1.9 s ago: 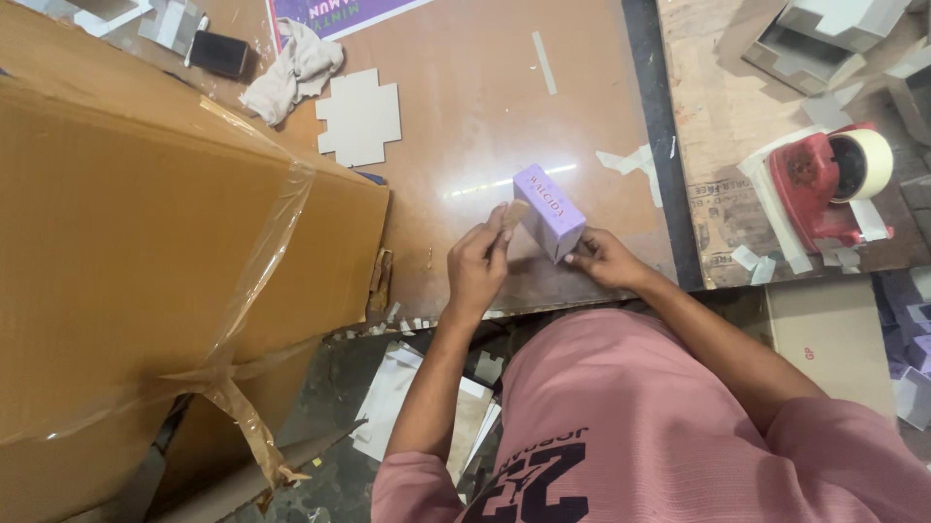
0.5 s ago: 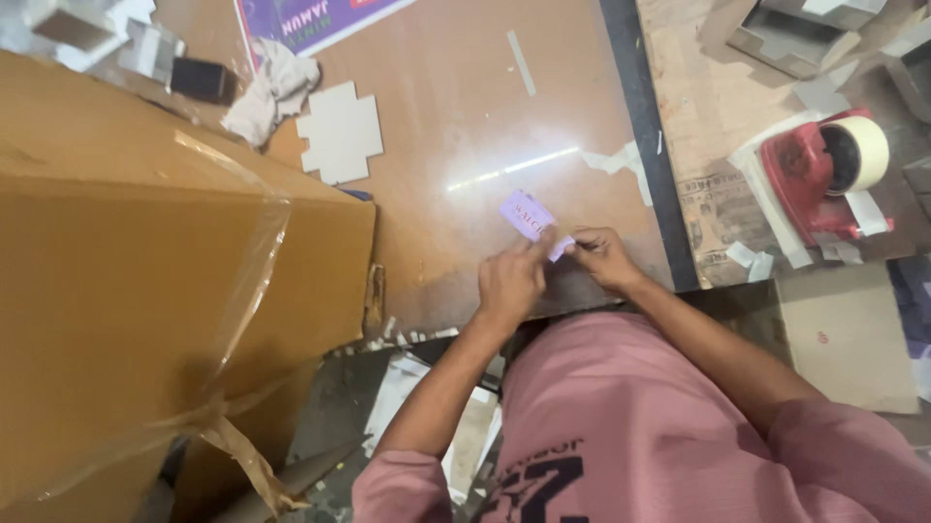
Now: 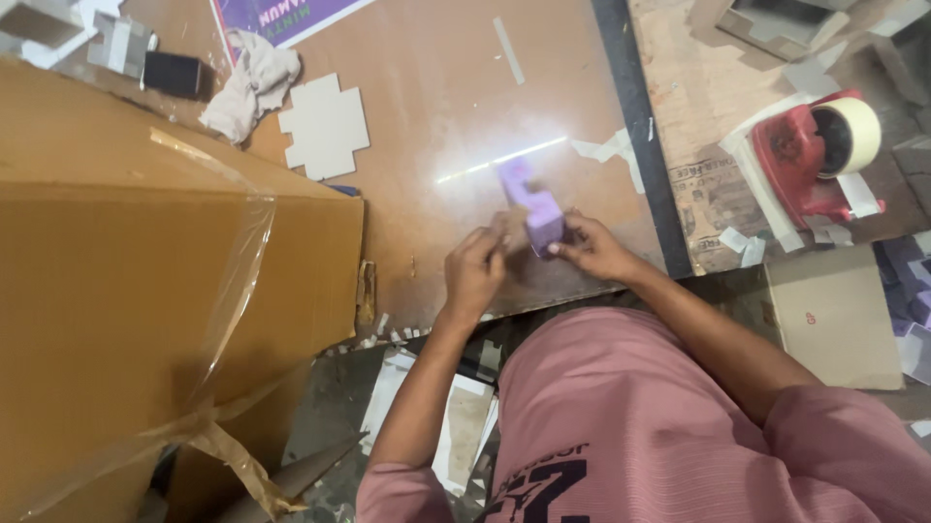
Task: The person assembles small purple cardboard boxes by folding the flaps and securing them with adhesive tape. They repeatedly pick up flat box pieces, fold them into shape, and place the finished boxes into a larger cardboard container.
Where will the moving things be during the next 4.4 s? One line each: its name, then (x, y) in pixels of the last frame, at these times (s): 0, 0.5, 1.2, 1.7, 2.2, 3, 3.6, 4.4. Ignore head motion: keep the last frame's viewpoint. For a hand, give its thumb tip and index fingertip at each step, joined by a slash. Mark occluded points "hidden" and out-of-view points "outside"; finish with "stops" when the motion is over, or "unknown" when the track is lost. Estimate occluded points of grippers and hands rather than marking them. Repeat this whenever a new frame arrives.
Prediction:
small purple cardboard box: (531, 208) (539, 209) (533, 205) (539, 195) (545, 165) (536, 177) (543, 178) (536, 175)
flat wooden creasing stick: (514, 228) (548, 234) (544, 215) (519, 241) (515, 134) (506, 200) (508, 142) (546, 256)
left hand: (502, 245)/(506, 217) (528, 249)/(546, 217) (513, 229)/(530, 196) (509, 253)/(512, 229) (512, 139)/(522, 118) (496, 208)/(507, 193) (520, 157)/(514, 152) (541, 261)/(548, 256)
right hand: (551, 248)/(543, 235) (553, 242)/(542, 239) (549, 231)/(537, 224) (562, 210)/(546, 201) (554, 224)/(585, 130) (558, 219)/(570, 137) (553, 229)/(577, 136) (560, 225)/(573, 141)

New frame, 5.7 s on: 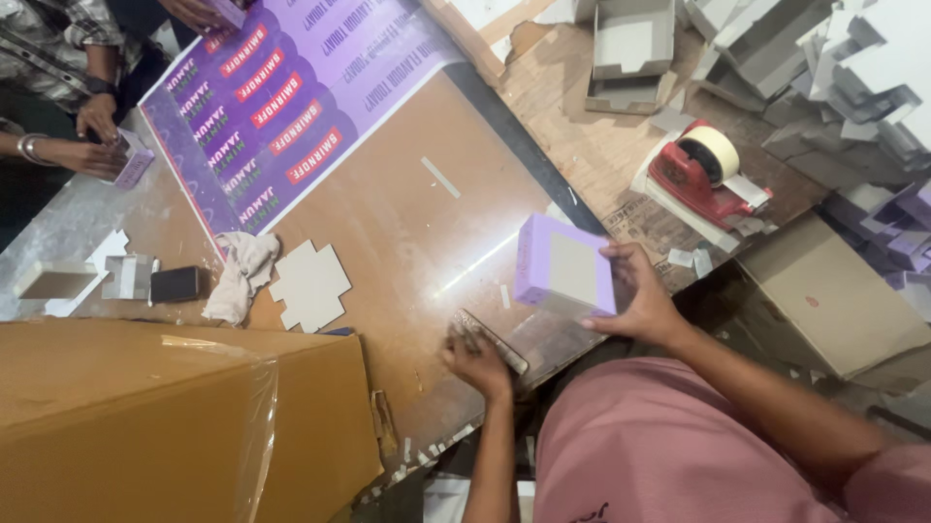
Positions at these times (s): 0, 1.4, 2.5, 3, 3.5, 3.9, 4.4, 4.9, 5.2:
small purple cardboard box: (564, 269) (539, 301) (543, 309) stops
flat wooden creasing stick: (493, 341) hidden (511, 385) stops
left hand: (475, 329)/(458, 326) (530, 342)/(519, 320) (541, 354)/(530, 303) (542, 351)/(530, 302) (539, 345)/(529, 297) (538, 344)/(527, 297) (528, 355)/(516, 310) (540, 342)/(528, 300) (542, 346)/(529, 303)
right hand: (588, 321)/(603, 254) (581, 324)/(540, 251) (576, 330)/(552, 275) (574, 337)/(540, 263) (574, 326)/(542, 252) (569, 328)/(535, 254) (566, 336)/(549, 259) (569, 327)/(549, 252) (565, 335)/(543, 258)

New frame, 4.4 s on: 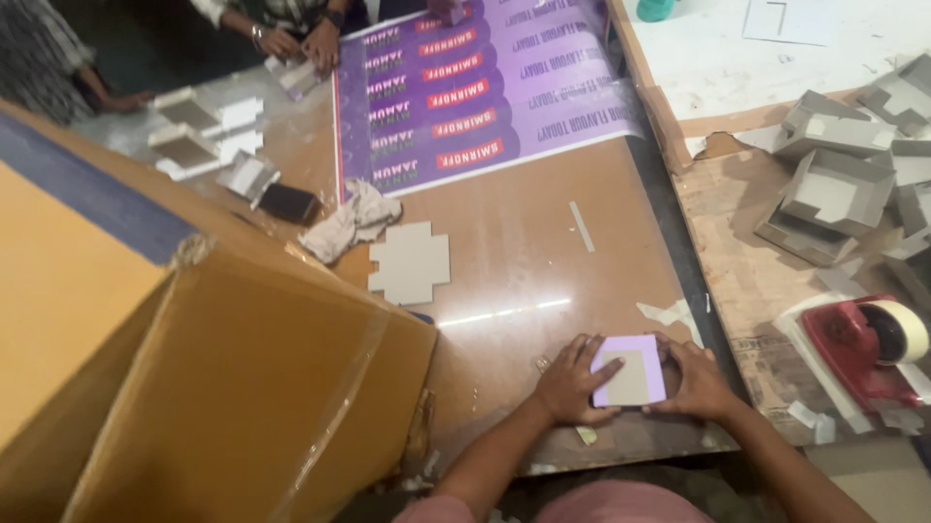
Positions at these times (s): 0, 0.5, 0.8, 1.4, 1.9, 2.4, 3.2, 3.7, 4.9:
right hand: (652, 412)/(659, 331) (655, 405)/(660, 325) (654, 409)/(659, 327) (652, 407)/(660, 327) (656, 398)/(653, 324) (659, 401)/(648, 329) (656, 402)/(646, 328) (654, 401)/(648, 328) (631, 381)/(632, 330)

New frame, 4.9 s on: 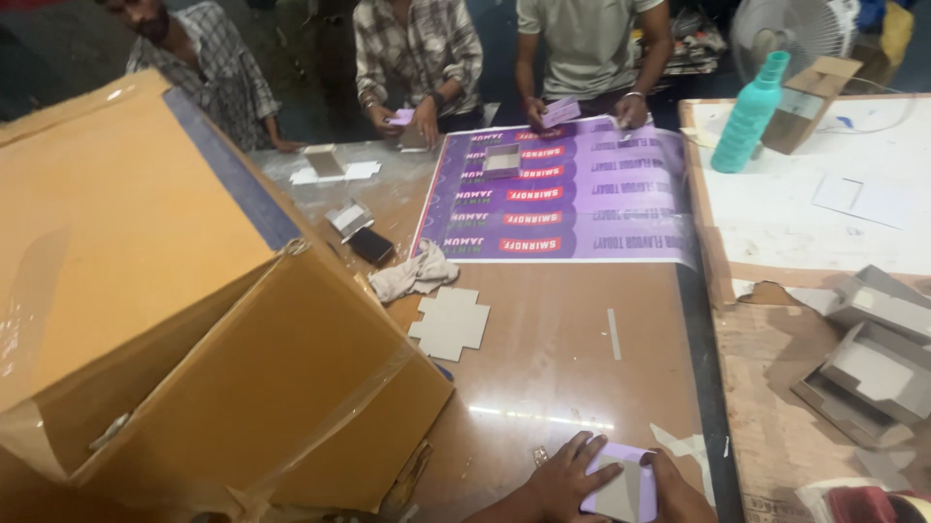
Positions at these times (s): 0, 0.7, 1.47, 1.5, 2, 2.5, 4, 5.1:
small purple cardboard box: (621, 484) (624, 464) outside outside outside outside hidden hidden
small purple cardboard box: hidden hidden (575, 381) (575, 381) (575, 381) (575, 381) (581, 384) (577, 427)
flat wooden creasing stick: hidden hidden hidden hidden outside outside (509, 464) (594, 434)
left hand: (605, 522)/(615, 467) (605, 468)/(619, 449) (598, 489)/(615, 470) (599, 491)/(614, 470) (587, 477)/(573, 451) (545, 482)/(532, 459) (515, 463)/(515, 455) (576, 447)/(596, 417)
right hand: (627, 510)/(641, 455) (619, 465)/(624, 418) (710, 491)/(729, 485) (720, 493)/(738, 491) outside outside (540, 393)/(542, 393) (600, 452)/(590, 458)

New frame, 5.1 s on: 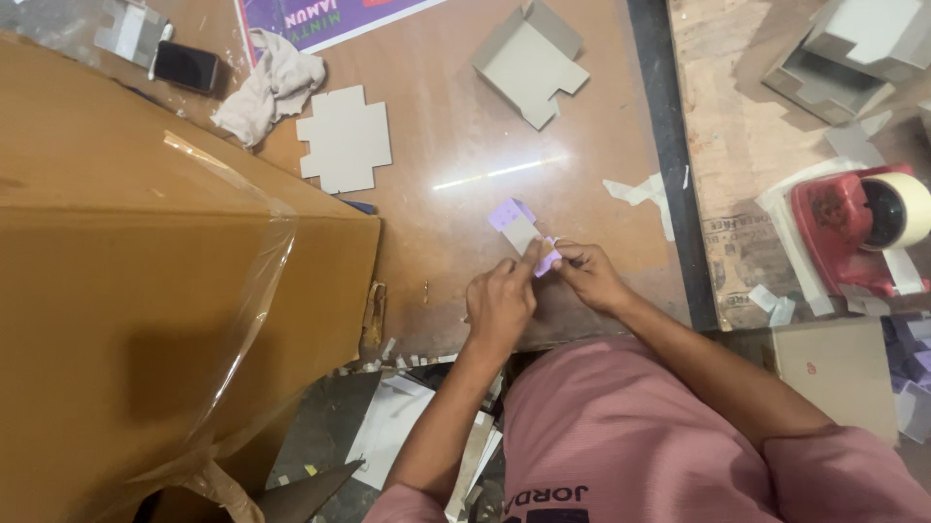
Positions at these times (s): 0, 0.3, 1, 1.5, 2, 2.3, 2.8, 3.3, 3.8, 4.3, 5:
small purple cardboard box: (524, 238) (514, 247) (546, 264) (552, 255) (561, 261) (552, 254) (557, 255) (592, 229) (589, 236) (569, 251) (569, 267)
flat wooden creasing stick: (540, 251) (524, 254) (501, 238) (516, 227) (538, 237) (574, 267) (536, 236) (545, 233) (560, 271) (478, 256) (475, 254)
left hand: (523, 274)/(537, 238) (517, 275)/(526, 239) (510, 253)/(496, 221) (517, 241)/(511, 209) (533, 264)/(547, 226) (549, 292)/(565, 253) (535, 265)/(536, 229) (533, 252)/(539, 222) (551, 288)/(552, 260) (480, 268)/(471, 246) (479, 265)/(469, 245)
right hand: (551, 261)/(542, 268) (550, 259)/(536, 262) (534, 263)/(520, 250) (571, 291)/(558, 276) (586, 282)/(569, 268) (583, 280)/(565, 268) (584, 278)/(569, 270) (591, 282)/(576, 267) (585, 297)/(572, 279) (624, 231)/(594, 237) (578, 319)/(588, 241)

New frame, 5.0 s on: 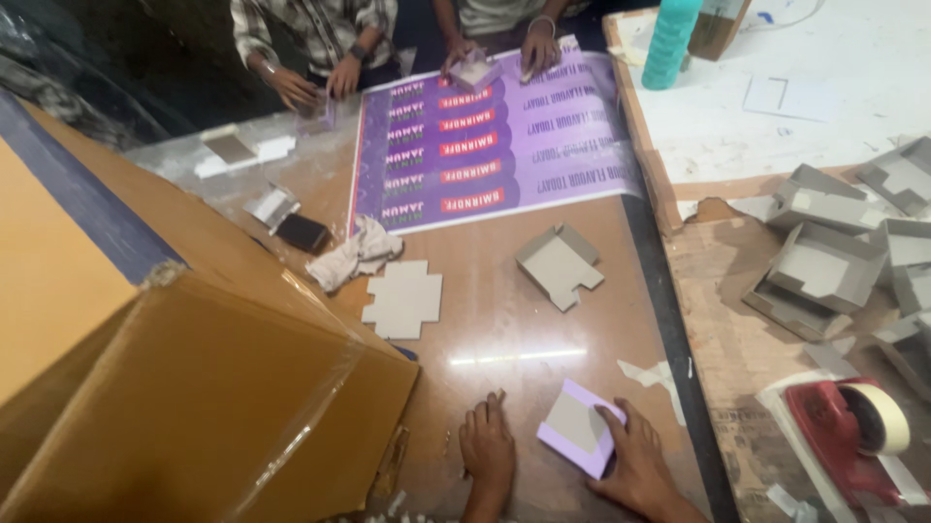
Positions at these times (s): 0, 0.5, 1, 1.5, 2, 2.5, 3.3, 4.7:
flat wooden creasing stick: (496, 401) (499, 409) (502, 413) (502, 410) (503, 413) (511, 415) (511, 412) (542, 407)
left hand: (498, 413)/(492, 392) (498, 425)/(494, 404) (500, 431)/(494, 403) (499, 429)/(495, 404) (501, 424)/(495, 406) (508, 428)/(504, 409) (509, 423)/(504, 405) (565, 417)/(574, 405)
right hand: (590, 481)/(600, 401) (598, 479)/(608, 412) (598, 477)/(615, 403) (595, 475)/(618, 400) (595, 474)/(620, 400) (593, 473)/(621, 399) (600, 450)/(609, 395) (615, 450)/(611, 399)

